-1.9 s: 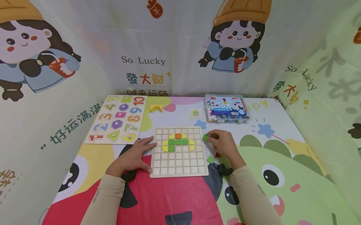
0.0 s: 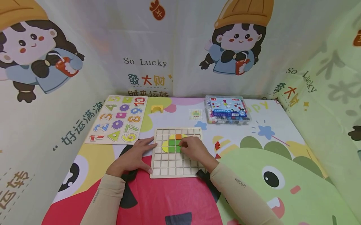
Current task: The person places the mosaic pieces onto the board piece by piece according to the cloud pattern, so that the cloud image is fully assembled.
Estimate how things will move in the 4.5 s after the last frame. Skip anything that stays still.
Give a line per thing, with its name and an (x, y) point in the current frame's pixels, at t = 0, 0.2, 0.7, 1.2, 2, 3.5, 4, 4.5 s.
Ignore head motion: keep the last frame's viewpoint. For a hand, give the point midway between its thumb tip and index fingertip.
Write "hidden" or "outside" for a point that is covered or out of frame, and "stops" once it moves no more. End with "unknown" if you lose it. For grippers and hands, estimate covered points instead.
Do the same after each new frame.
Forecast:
green square tile: (211, 161) (211, 161) (211, 161) (211, 161) (211, 160) (203, 147) (188, 148) (185, 149)
right hand: (180, 150) (179, 150) (179, 150) (197, 146) (211, 161) (203, 148) (189, 147) (186, 149)

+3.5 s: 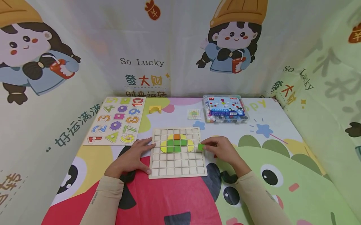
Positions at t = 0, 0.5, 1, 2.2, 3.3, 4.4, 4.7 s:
green square tile: (201, 147) (186, 147) stops
red triangle tile: (215, 156) (215, 156) (215, 156) (215, 156) (216, 155) (215, 153) (210, 151)
right hand: (201, 148) (187, 147) (184, 148) (183, 150) (217, 155) (216, 155) (213, 152)

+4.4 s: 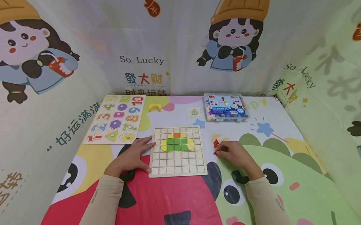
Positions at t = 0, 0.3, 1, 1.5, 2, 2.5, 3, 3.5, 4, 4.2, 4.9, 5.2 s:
red triangle tile: (215, 153) (210, 150) (180, 154) (171, 155) stops
right hand: (217, 154) (213, 152) (179, 155) (170, 156) (169, 158) (169, 158) (169, 156) (190, 149) (218, 144) (220, 146) (216, 147) (216, 148)

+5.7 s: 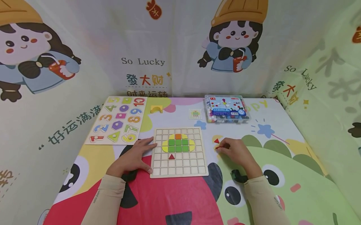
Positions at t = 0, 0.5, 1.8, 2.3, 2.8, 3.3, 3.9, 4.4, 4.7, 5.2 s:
red triangle tile: (217, 148) (204, 148) (178, 158) stops
right hand: (219, 150) (206, 149) (178, 159) (178, 160) (178, 160) (188, 155) (220, 139) (217, 142) (219, 144) (213, 147)

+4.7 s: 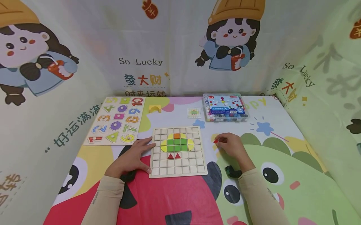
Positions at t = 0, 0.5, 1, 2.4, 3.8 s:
red triangle tile: (216, 141) (211, 144) (192, 152) (184, 156) (185, 157)
right hand: (217, 143) (212, 146) (193, 153) (185, 158) (212, 146)

